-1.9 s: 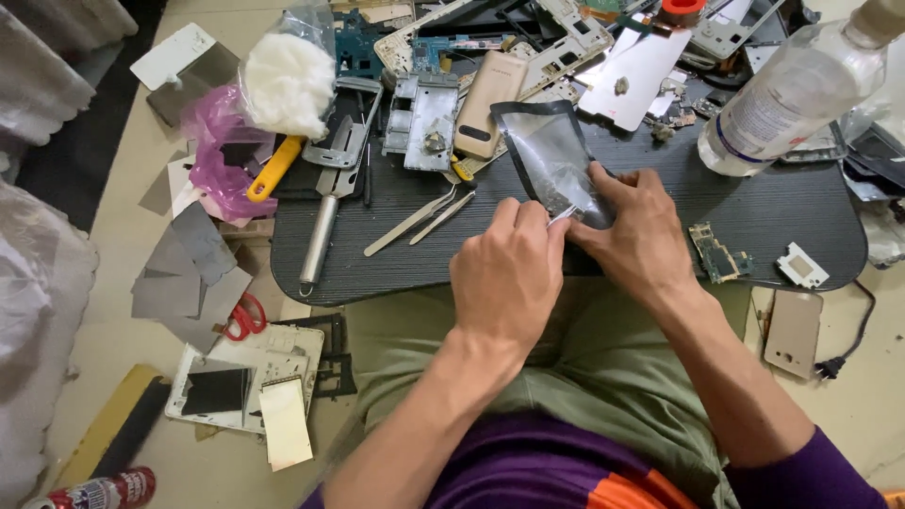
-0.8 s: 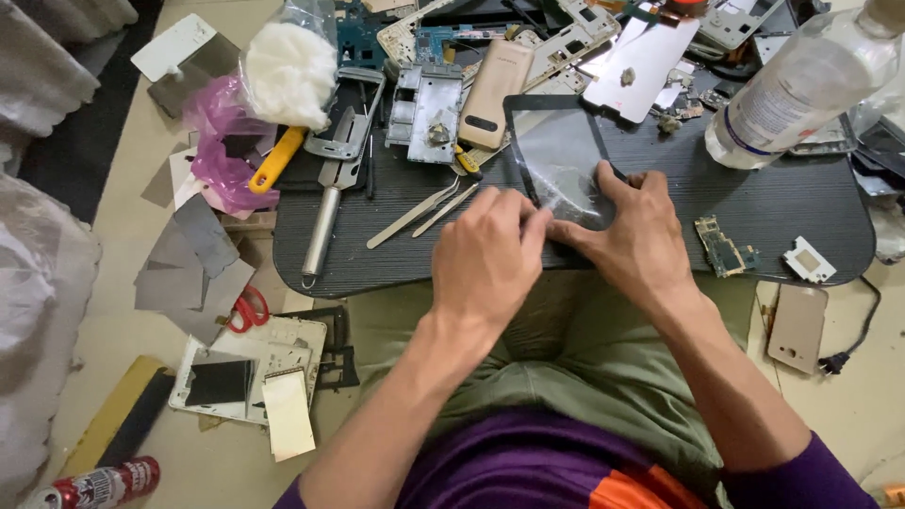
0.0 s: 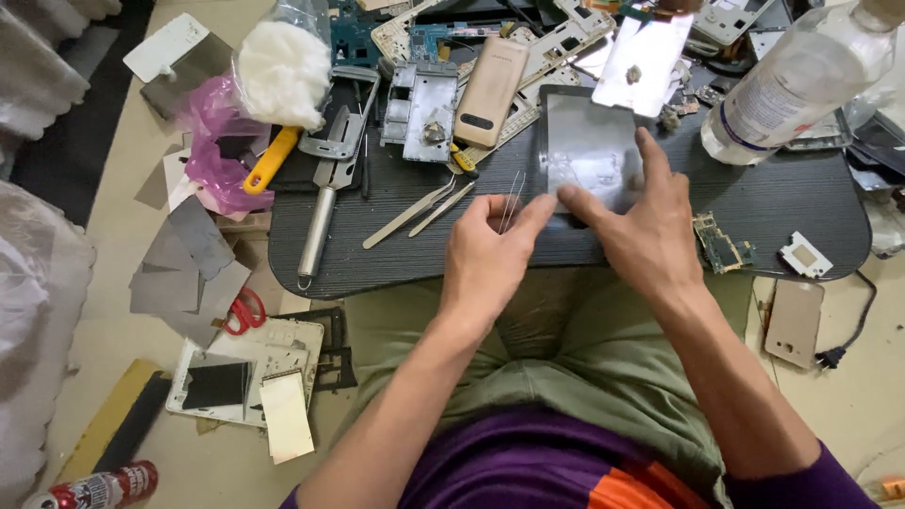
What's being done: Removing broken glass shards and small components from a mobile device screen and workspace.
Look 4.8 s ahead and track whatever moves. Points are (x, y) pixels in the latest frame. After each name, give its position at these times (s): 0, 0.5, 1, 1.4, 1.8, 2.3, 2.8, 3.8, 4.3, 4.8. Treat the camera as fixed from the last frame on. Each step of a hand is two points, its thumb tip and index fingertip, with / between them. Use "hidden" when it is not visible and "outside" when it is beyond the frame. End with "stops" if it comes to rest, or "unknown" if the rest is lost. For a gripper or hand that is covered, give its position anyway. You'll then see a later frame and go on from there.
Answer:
cracked glass screen with black border: (587, 156) (557, 166) (569, 175) (567, 177) (566, 178) (564, 177) (566, 175) (571, 186) stops
pointed metal tweezers: (509, 208) (503, 201) (501, 202) (522, 232) (520, 228) (518, 225) (527, 219) (518, 237) (518, 234) (521, 229)
left hand: (553, 204)/(524, 214) (542, 210)/(529, 208) (523, 197)/(515, 210) (527, 234)/(516, 250) (524, 227)/(517, 245) (526, 224)/(518, 241) (532, 228)/(524, 233) (521, 243)/(518, 226) (533, 234)/(512, 227) (530, 233)/(514, 224)
right hand: (557, 187)/(640, 133) (555, 224)/(582, 150) (533, 229)/(561, 161) (536, 230)/(564, 164) (532, 229)/(559, 168) (544, 233)/(568, 170) (545, 229)/(572, 168) (595, 176)/(614, 167) (567, 173)/(573, 141) (569, 166)/(572, 135)

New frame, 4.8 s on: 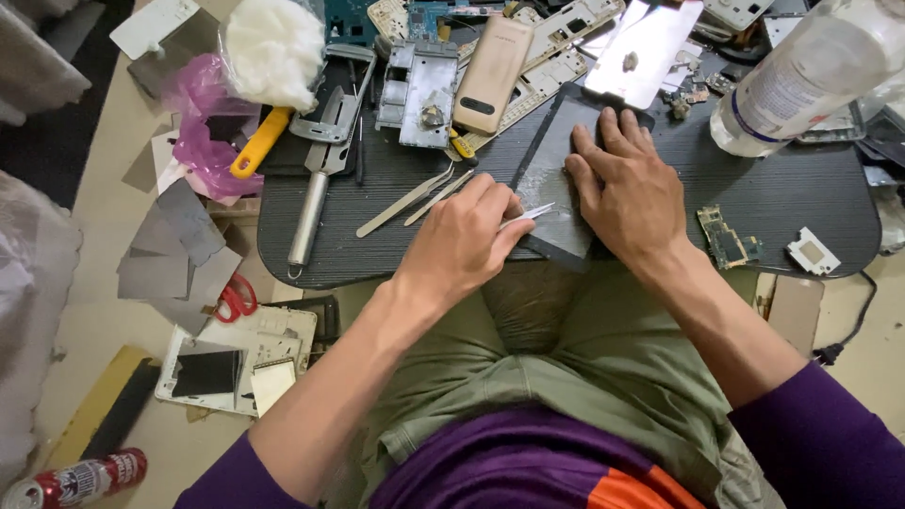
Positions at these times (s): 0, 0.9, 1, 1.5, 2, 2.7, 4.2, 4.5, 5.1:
pointed metal tweezers: (519, 219) (525, 222) (527, 223) (537, 226) (532, 226) (531, 224) (535, 214) stops
left hand: (528, 224)/(512, 215) (541, 225)/(518, 218) (536, 224)/(518, 222) (542, 235)/(532, 228) (539, 232)/(527, 228) (540, 231)/(526, 229) (542, 219)/(523, 216) (543, 220)/(529, 223) (540, 213)/(531, 218)

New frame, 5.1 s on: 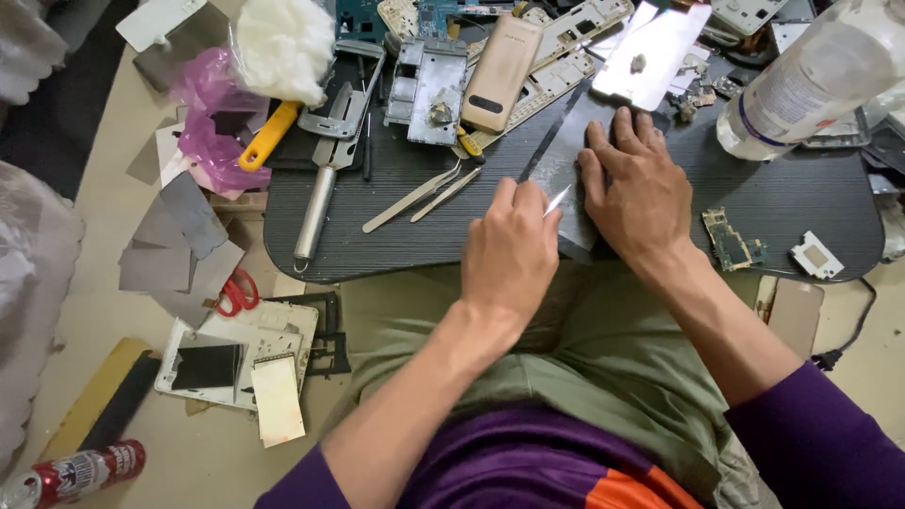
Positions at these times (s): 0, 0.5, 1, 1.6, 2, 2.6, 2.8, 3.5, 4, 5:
pointed metal tweezers: (550, 208) (549, 207) (550, 207) (540, 233) (545, 215) (540, 203) (541, 201) (541, 201) (535, 207) (538, 200)
left hand: (551, 209)/(541, 214) (559, 212)/(540, 209) (553, 216)/(542, 213) (550, 243)/(531, 243) (548, 223)/(530, 227) (541, 211)/(524, 207) (540, 210)/(528, 206) (544, 208)/(528, 208) (536, 219)/(528, 201) (532, 205)/(526, 207)
right hand: (584, 151)/(591, 119) (586, 146)/(598, 117) (584, 145)/(598, 115) (594, 143)/(608, 111) (589, 145)/(600, 116) stops

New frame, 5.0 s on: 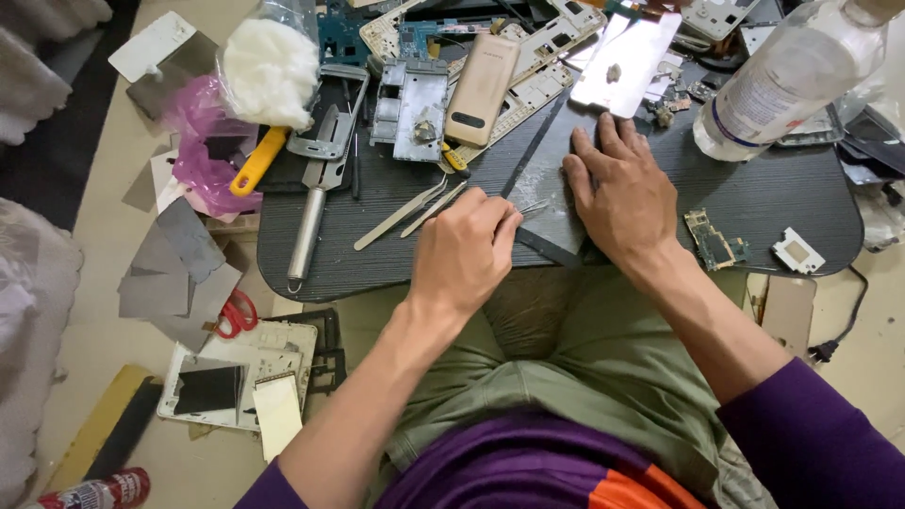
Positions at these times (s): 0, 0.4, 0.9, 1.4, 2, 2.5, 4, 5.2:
pointed metal tweezers: (522, 211) (524, 210) (522, 209) (519, 208) (519, 207) (518, 209) (515, 203) (446, 183)
left hand: (515, 216)/(511, 218) (515, 216)/(512, 223) (513, 219)/(510, 223) (510, 218)/(507, 228) (505, 215)/(505, 230) (508, 212)/(507, 229) (500, 211)/(493, 221) (494, 209)/(501, 220)
right hand: (567, 157)/(574, 127) (566, 158)/(576, 126) (567, 156)/(577, 126) (568, 156)/(577, 126) (568, 155)/(577, 127) (570, 155)/(579, 126) (555, 195)/(548, 162) (546, 196)/(531, 188)

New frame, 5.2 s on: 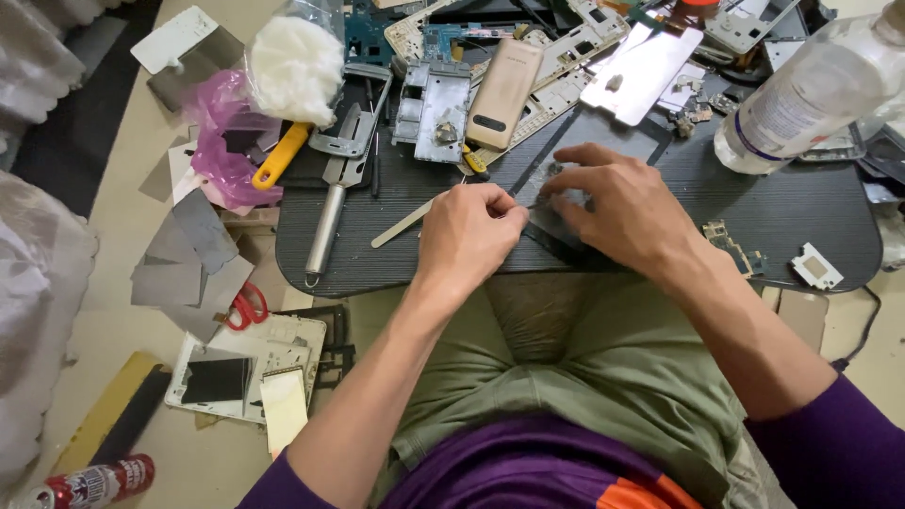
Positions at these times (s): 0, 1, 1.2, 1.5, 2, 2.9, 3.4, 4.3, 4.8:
pointed metal tweezers: (465, 185) (467, 190) (468, 189) (484, 189) (506, 192) stops
left hand: (512, 213)/(518, 224) (495, 216)/(498, 227) (498, 217)/(501, 230) (501, 217)/(500, 227) (519, 212)/(493, 225) (517, 210)/(492, 214) stops
right hand: (564, 203)/(549, 194) (557, 194)/(550, 195) (555, 196)/(552, 195) (556, 190)/(555, 189) (556, 192)/(551, 193) (550, 193)/(547, 193) (564, 187)/(560, 182) (555, 184)/(560, 180) (558, 196)/(558, 192)

